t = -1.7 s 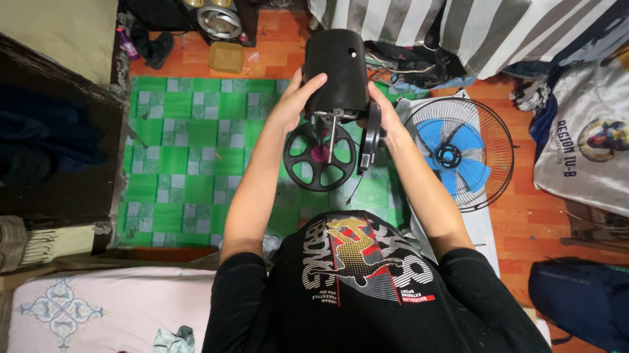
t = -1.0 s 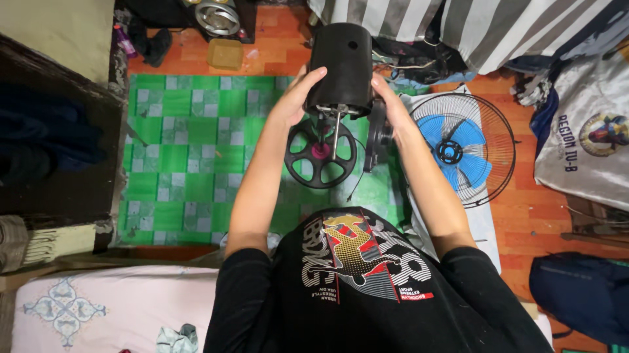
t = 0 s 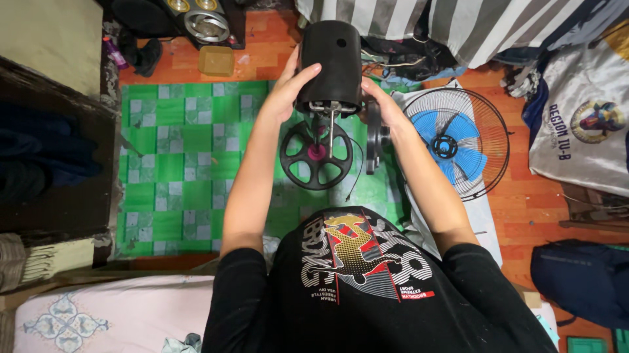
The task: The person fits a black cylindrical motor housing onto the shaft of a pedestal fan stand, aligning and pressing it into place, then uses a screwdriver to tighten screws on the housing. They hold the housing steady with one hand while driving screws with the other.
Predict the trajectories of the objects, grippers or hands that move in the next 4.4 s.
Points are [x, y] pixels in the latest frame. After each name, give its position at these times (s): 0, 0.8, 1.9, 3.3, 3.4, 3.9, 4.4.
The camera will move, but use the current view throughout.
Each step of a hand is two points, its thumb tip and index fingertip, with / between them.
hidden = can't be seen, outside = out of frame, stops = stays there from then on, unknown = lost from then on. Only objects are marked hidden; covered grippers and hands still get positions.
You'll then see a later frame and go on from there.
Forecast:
black cylindrical motor housing: [329, 64] [331, 64] [327, 66] [329, 69] [329, 73] [329, 78] [333, 81]
left hand: [317, 69]/[304, 43] [325, 64]/[300, 41] [317, 72]/[291, 53] [320, 87]/[293, 37] [324, 92]/[293, 40] [325, 90]/[296, 38] [333, 95]/[300, 40]
right hand: [366, 82]/[356, 77] [366, 76]/[352, 72] [362, 72]/[349, 77] [355, 73]/[350, 45] [356, 80]/[353, 47] [357, 92]/[356, 55] [361, 97]/[357, 59]

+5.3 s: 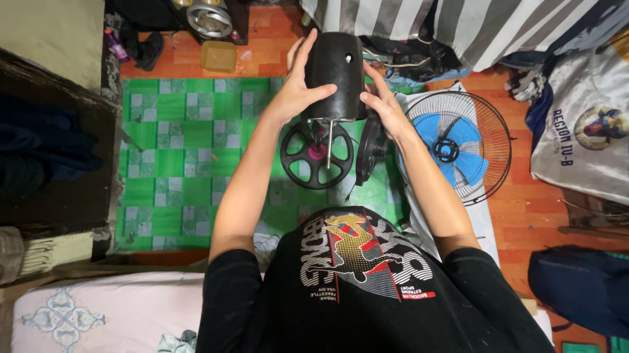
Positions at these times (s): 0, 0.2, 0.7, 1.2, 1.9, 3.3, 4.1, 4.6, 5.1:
black cylindrical motor housing: [334, 76] [334, 72] [334, 69] [338, 68] [337, 56] [332, 60] [329, 49] stops
black round motor front cover: [371, 147] [371, 143] [371, 142] [374, 143] [380, 119] [378, 121] [373, 114] stops
left hand: [334, 92]/[312, 31] [335, 87]/[311, 27] [333, 84]/[310, 24] [337, 84]/[314, 24] [339, 70]/[304, 21] [335, 73]/[296, 33] [331, 58]/[293, 30] [334, 65]/[294, 31] [333, 68]/[295, 31]
right hand: [362, 96]/[363, 63] [362, 93]/[362, 60] [361, 91]/[362, 57] [366, 92]/[366, 59] [362, 57]/[356, 39] [361, 61]/[349, 61] [355, 49]/[346, 51] [357, 54]/[347, 54] [357, 55]/[348, 58]

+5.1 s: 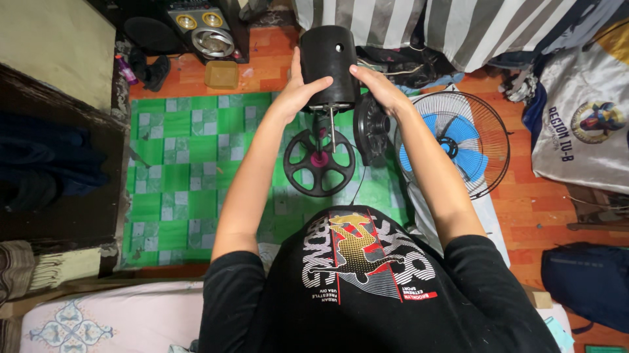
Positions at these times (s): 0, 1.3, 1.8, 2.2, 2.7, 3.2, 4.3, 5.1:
black round motor front cover: [371, 128] [389, 185] [387, 166] [388, 148] [372, 148] [345, 146] [335, 110] [332, 108]
left hand: [330, 80]/[295, 48] [328, 83]/[293, 49] [329, 80]/[293, 47] [327, 81]/[292, 48] [330, 77]/[293, 44] [332, 74]/[294, 41] [338, 70]/[297, 37] [340, 70]/[300, 37]
right hand: [354, 69]/[346, 72] [415, 148]/[391, 143] [406, 162]/[400, 153] [399, 168]/[400, 139] [387, 163]/[394, 139] [363, 157]/[368, 139] [345, 117]/[345, 97] [339, 115]/[336, 94]

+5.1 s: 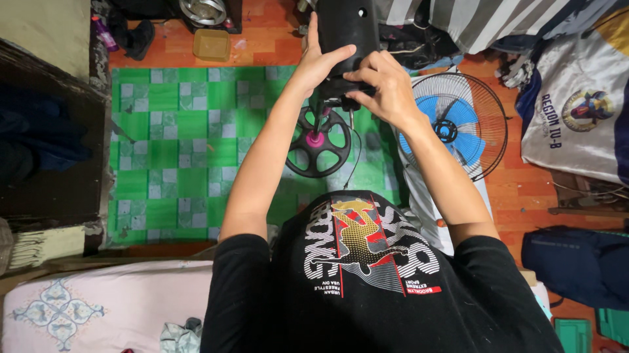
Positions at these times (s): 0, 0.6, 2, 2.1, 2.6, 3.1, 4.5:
black cylindrical motor housing: [348, 37] [349, 39] [351, 44] [352, 43] [351, 42] [347, 46] [352, 56]
black round motor front cover: [344, 90] [347, 86] [353, 96] [354, 95] [354, 90] [342, 94] [343, 108]
left hand: [352, 50]/[310, 10] [353, 50]/[310, 12] [355, 54]/[310, 20] [356, 53]/[311, 20] [356, 56]/[308, 14] [353, 58]/outside [351, 76]/[340, 2]
right hand: [351, 99]/[349, 76] [347, 89]/[362, 59] [364, 96]/[390, 75] [365, 95]/[394, 73] [370, 92]/[396, 73] [364, 95]/[378, 82] [371, 107]/[392, 93]

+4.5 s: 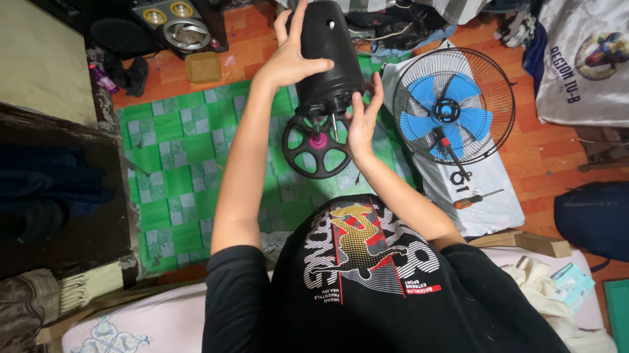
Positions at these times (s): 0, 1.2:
right hand: [357, 95]/[377, 76] [342, 93]/[340, 82]

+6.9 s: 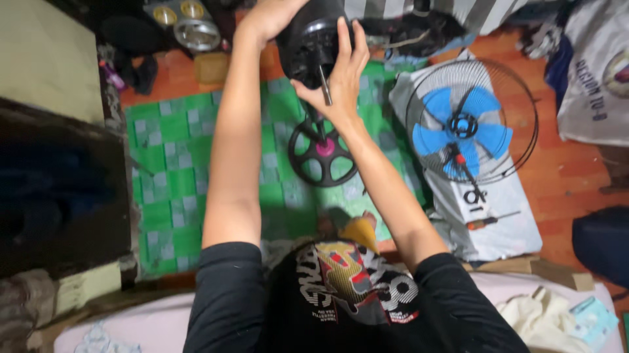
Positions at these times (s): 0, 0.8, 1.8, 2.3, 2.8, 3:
black cylindrical motor housing: [310, 14] outside outside outside outside outside
black round motor front cover: [314, 49] [329, 35] [333, 29] stops
right hand: [295, 81]/[347, 21] [309, 68]/[364, 2] [314, 66]/outside [313, 67]/outside [316, 65]/outside [314, 62]/outside

